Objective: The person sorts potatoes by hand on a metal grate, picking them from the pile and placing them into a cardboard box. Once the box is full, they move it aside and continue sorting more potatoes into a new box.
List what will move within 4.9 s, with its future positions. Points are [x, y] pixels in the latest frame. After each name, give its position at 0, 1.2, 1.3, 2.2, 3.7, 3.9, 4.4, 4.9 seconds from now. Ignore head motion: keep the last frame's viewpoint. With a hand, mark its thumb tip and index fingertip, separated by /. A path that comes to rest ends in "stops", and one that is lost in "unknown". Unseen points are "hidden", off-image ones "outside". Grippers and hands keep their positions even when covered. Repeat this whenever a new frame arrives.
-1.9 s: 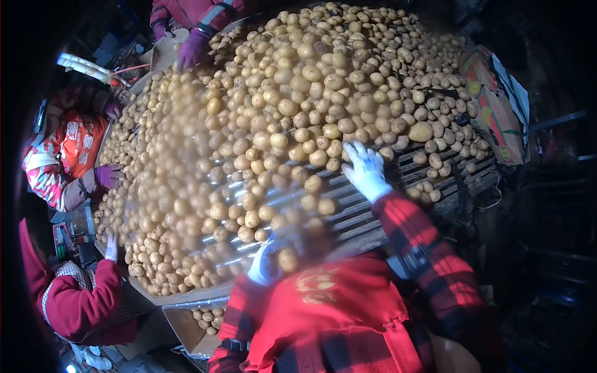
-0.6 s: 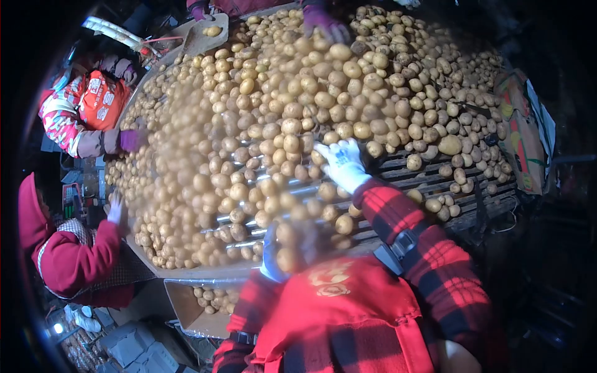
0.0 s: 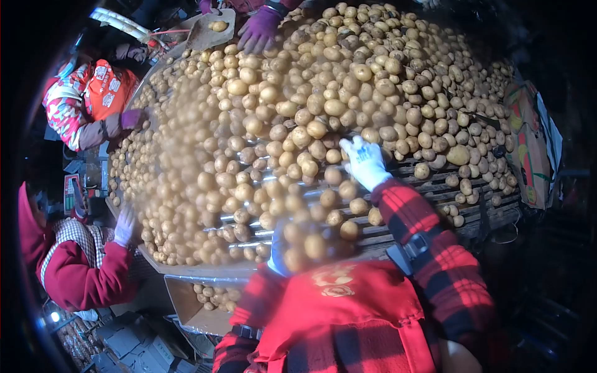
handful of yellow potatoes: [304, 246] [303, 254] [294, 253] [297, 264] [224, 324] [218, 315] hidden hidden
left hand: [308, 233]/[315, 219] [297, 233]/[303, 226] [286, 241]/[295, 225] [275, 245]/[286, 236] [226, 321]/[221, 308] [219, 322]/[215, 310] [227, 268]/[231, 255] [265, 215]/[262, 197]
right hand: [346, 162]/[343, 143] [322, 200]/[308, 176] [350, 221]/[339, 198] [298, 128]/[295, 125] [224, 310]/[223, 304] [227, 324]/[219, 310] [298, 265]/[283, 243] [371, 216]/[371, 177]

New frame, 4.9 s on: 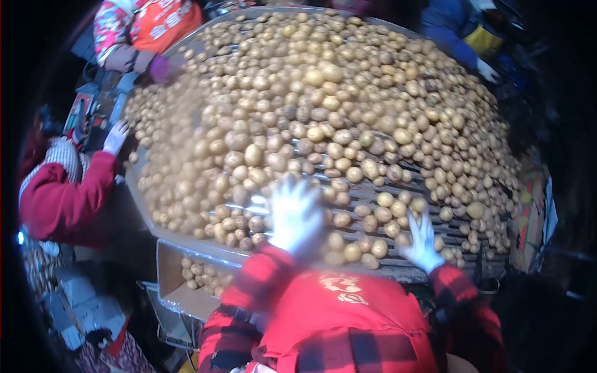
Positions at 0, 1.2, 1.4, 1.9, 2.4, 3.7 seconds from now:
small handful of yellow potatoes: hidden hidden hidden hidden [282, 178] [261, 210]
left hand: [321, 211]/[324, 193] [222, 127]/[211, 101] [221, 127]/[211, 98] [249, 143]/[244, 127] [278, 168]/[298, 156] [253, 195]/[271, 190]
right hand: [398, 240]/[412, 207] [223, 127]/[212, 99] [268, 89]/[261, 69] [311, 82]/[312, 83] [296, 148]/[288, 125] [287, 191]/[270, 166]

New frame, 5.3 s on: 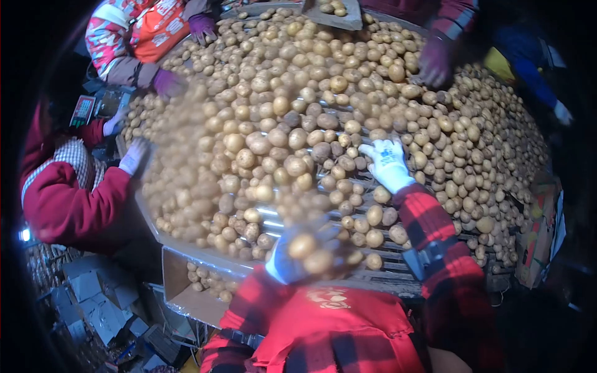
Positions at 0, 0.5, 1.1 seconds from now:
small handful of yellow potatoes: [311, 254] [298, 240] [243, 286]
left hand: [309, 237]/[328, 224] [307, 244]/[315, 216] [259, 290]/[264, 260]
right hand: [371, 164]/[361, 148] [312, 156]/[311, 154] [273, 289]/[254, 271]

